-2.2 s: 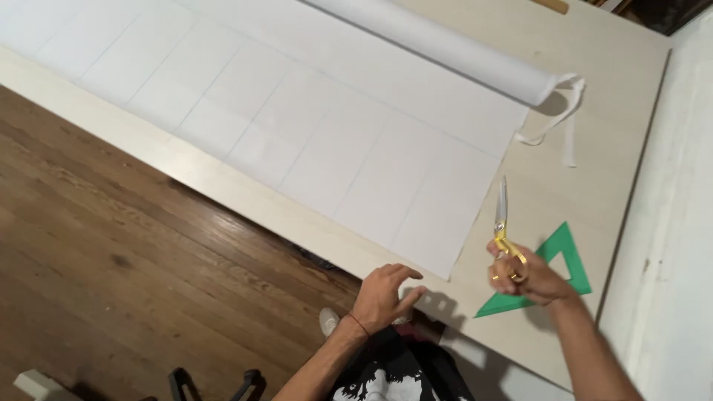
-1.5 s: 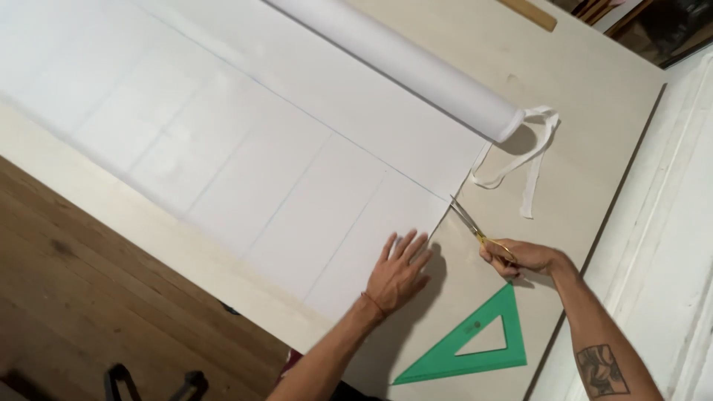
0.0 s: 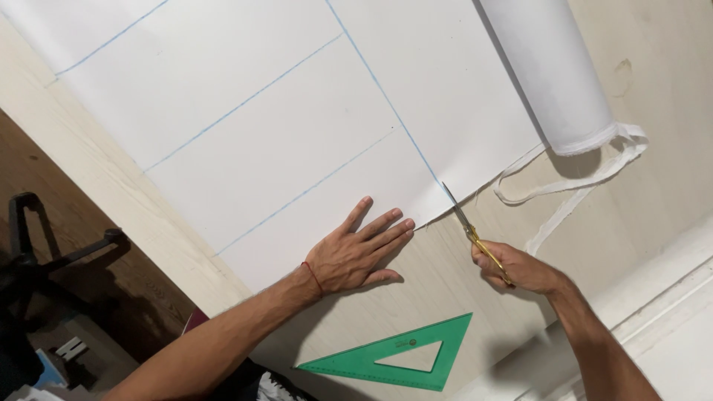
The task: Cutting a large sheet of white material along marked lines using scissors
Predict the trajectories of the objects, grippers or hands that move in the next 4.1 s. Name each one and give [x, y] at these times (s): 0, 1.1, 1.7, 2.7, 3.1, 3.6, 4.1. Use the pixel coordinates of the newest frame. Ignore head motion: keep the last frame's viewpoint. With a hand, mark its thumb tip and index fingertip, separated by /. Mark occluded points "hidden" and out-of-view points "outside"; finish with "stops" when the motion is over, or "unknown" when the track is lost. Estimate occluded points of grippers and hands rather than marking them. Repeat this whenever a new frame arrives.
gold-handled scissors: [474, 236] [468, 227] [465, 221] [454, 204] [450, 197] [447, 188] [441, 178]
right hand: [474, 258]/[481, 271] [471, 249]/[473, 262] [465, 240]/[471, 254] [445, 215]/[456, 235] [440, 208]/[452, 228] [443, 200]/[450, 220] [438, 189]/[445, 209]

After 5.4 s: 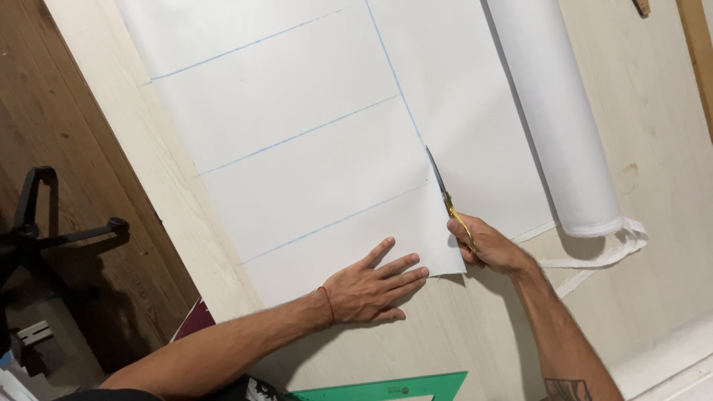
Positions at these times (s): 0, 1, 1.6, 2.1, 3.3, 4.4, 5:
gold-handled scissors: [449, 204] [442, 188] [436, 170] [432, 159] [421, 131] [421, 148] [421, 145]
left hand: [406, 320]/[424, 282] [406, 315]/[422, 279] [405, 316]/[423, 278] [405, 315]/[423, 278] [404, 316]/[423, 278] [327, 197]/[353, 138] [324, 194]/[350, 138]
right hand: [445, 217]/[446, 238] [438, 201]/[433, 219] [433, 185]/[420, 200] [428, 175]/[425, 194] [416, 143]/[420, 164] [416, 163]/[416, 184] [415, 159]/[418, 181]

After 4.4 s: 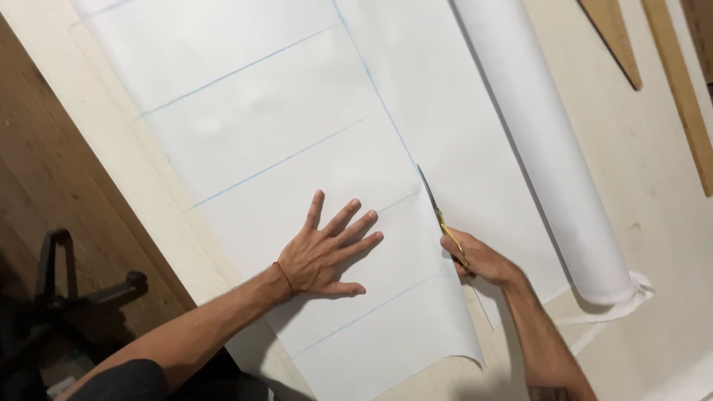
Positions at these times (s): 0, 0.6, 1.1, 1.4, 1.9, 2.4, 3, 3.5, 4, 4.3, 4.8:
gold-handled scissors: [442, 222] [442, 220] [440, 210] [434, 201] [428, 187] [421, 172] [414, 157] [406, 141] [401, 130] [396, 122] [391, 111]
right hand: [440, 238]/[440, 255] [439, 237]/[442, 255] [436, 226]/[442, 244] [432, 216]/[434, 234] [423, 201]/[427, 220] [417, 186]/[418, 203] [409, 172]/[395, 182] [402, 156]/[388, 165] [399, 144]/[391, 163] [394, 136]/[391, 161] [387, 124]/[384, 150]

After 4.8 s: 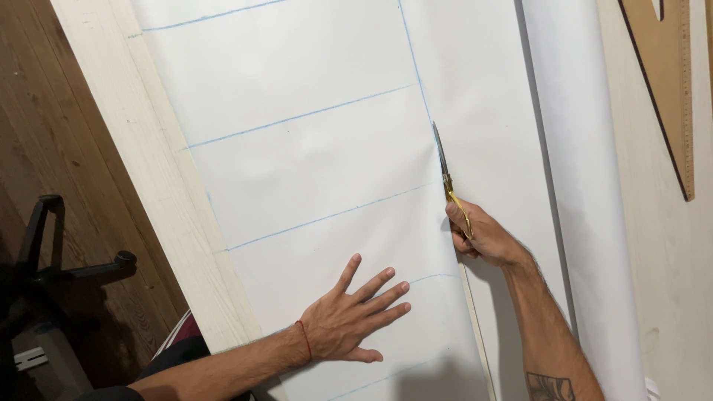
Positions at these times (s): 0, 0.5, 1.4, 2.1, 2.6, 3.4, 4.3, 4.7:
gold-handled scissors: [449, 186] [447, 173] [441, 148] [439, 133] [436, 125] [431, 134] [432, 138] [431, 145]
left hand: [378, 360]/[409, 305] [377, 361]/[409, 306] [376, 360]/[410, 305] [376, 360]/[409, 306] [376, 361]/[409, 305] [355, 364]/[398, 318] [343, 176]/[369, 121] [341, 172]/[368, 118]
right hand: [445, 204]/[430, 218] [444, 190]/[429, 206] [438, 165]/[429, 187] [436, 149]/[428, 171] [435, 139]/[431, 165] [428, 146]/[438, 175] [426, 149]/[423, 181] [428, 160]/[424, 187]

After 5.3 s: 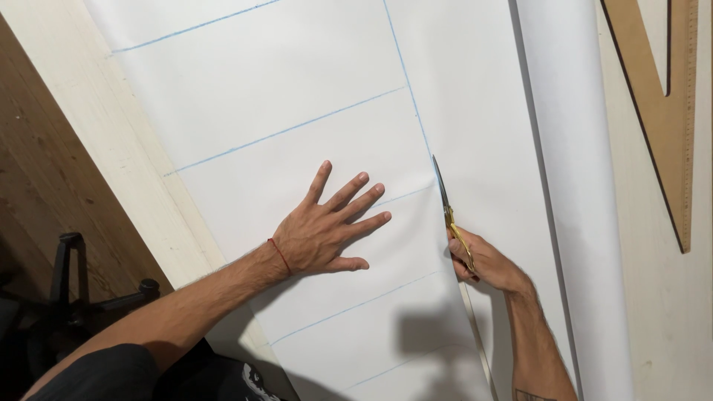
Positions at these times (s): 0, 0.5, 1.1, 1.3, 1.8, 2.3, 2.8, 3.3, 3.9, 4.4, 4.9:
gold-handled scissors: [449, 218] [449, 209] [446, 196] [446, 192] [444, 179] [442, 167] [437, 153] [435, 143] [430, 127] [425, 110] [420, 91]
right hand: [448, 237]/[444, 255] [446, 230]/[440, 248] [441, 211]/[438, 232] [441, 207]/[438, 228] [436, 193]/[440, 216] [438, 184]/[443, 206] [432, 169]/[436, 192] [430, 160]/[427, 180] [427, 146]/[418, 165] [421, 125]/[406, 144] [415, 107]/[404, 130]

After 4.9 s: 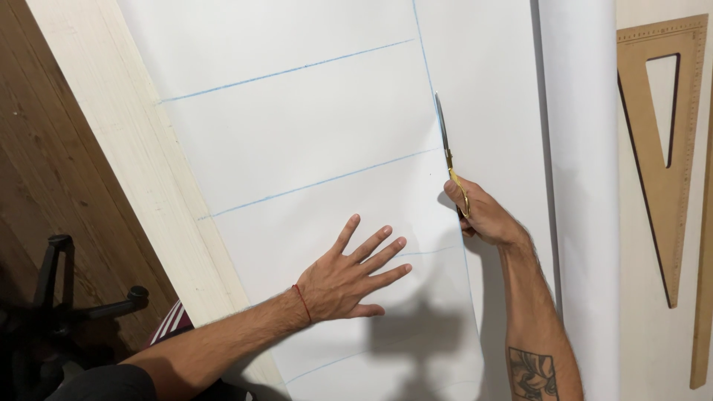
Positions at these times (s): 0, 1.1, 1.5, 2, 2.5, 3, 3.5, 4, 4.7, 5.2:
gold-handled scissors: [449, 159] [446, 131] [443, 115] [439, 99] [436, 85] [505, 196] outside outside [225, 374] [146, 307]
left hand: [386, 313]/[411, 269] [379, 312]/[410, 266] [379, 311]/[407, 267] [379, 311]/[408, 266] [378, 312]/[406, 268] [378, 314]/[403, 264] [365, 315]/[399, 271] [348, 334]/[387, 284] [164, 367]/[198, 320] [60, 267]/[117, 225]
right hand: [444, 175]/[429, 191] [440, 150]/[455, 175] [437, 135]/[448, 162] [434, 117]/[450, 145] [432, 102]/[451, 133] [489, 214]/[509, 239] outside outside [178, 395]/[193, 370] [100, 361]/[111, 310]

